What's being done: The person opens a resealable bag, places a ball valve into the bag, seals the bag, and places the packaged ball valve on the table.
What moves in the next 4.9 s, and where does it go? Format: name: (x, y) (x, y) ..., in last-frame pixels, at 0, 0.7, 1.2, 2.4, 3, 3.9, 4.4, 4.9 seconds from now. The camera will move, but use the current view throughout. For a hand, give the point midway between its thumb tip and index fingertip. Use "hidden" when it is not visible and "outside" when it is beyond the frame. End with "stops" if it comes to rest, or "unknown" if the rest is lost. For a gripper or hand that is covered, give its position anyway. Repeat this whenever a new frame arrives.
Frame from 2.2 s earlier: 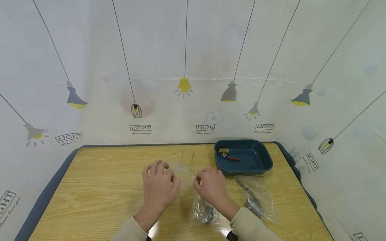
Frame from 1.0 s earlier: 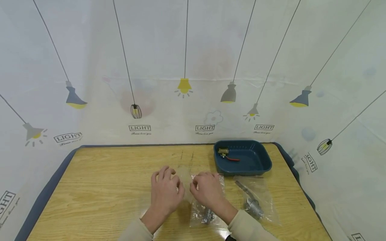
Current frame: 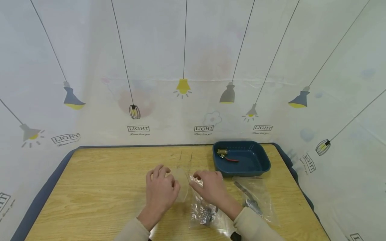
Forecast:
brass ball valve with red handle: (223, 153) (223, 153) (220, 153) (221, 156) (224, 153) (198, 161) (186, 175) (185, 179)
right hand: (193, 177) (223, 152) (223, 152) (222, 154) (226, 152) (201, 158) (190, 169) (188, 173)

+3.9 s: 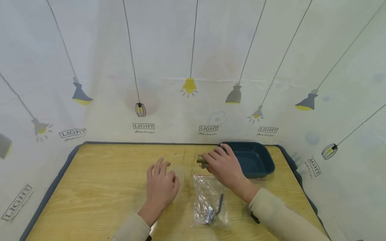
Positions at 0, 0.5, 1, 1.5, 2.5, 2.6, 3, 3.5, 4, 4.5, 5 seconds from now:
brass ball valve with red handle: (203, 161) (191, 174) (189, 177) (190, 179) (188, 179) (188, 181) (188, 180) (187, 185) (185, 189) (182, 191) (179, 194)
clear resealable plastic bag: (179, 182) (181, 180) (184, 184) (185, 185) (186, 187) (186, 188) (186, 187) (186, 189) (185, 190) (183, 189) (183, 185)
left hand: (175, 177) (177, 176) (180, 177) (181, 178) (184, 179) (183, 178) (185, 178) (184, 178) (184, 179) (183, 178) (180, 175)
right hand: (205, 158) (195, 169) (192, 172) (192, 173) (188, 176) (188, 178) (186, 176) (183, 180) (184, 188) (184, 183) (186, 184)

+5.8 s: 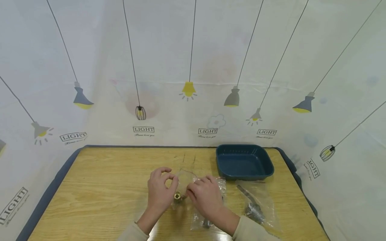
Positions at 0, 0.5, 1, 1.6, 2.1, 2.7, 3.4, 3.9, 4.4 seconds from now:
brass ball valve with red handle: (179, 196) (178, 196) (185, 198) (188, 199) (187, 200) (187, 197) (185, 199) (179, 200) (179, 201)
clear resealable plastic bag: (182, 187) (179, 186) (182, 188) (185, 190) (184, 192) (185, 191) (181, 195) (179, 196) (177, 195)
left hand: (178, 176) (171, 168) (175, 173) (179, 178) (177, 177) (177, 181) (178, 180) (179, 183) (175, 181)
right hand: (188, 187) (189, 185) (193, 182) (197, 180) (199, 179) (199, 178) (182, 178) (180, 182) (181, 183)

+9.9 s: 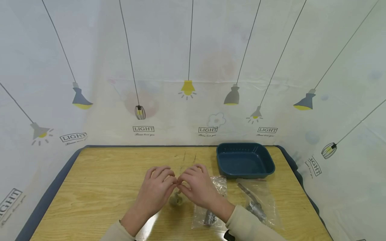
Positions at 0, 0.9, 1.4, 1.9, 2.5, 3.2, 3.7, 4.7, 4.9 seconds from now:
right hand: (178, 182) (180, 182) (181, 182) (182, 182) (185, 182) (186, 183) (187, 183) (191, 182) (191, 182)

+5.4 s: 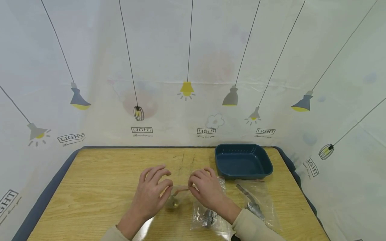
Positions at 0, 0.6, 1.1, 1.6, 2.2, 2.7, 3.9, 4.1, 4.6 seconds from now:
brass ball valve with red handle: (173, 200) (173, 201) (173, 200) (172, 201) (182, 197) (182, 197) (172, 201) stops
right hand: (190, 184) (192, 183) (193, 183) (195, 183) (197, 177) (177, 180) (174, 181) (175, 182) (178, 182)

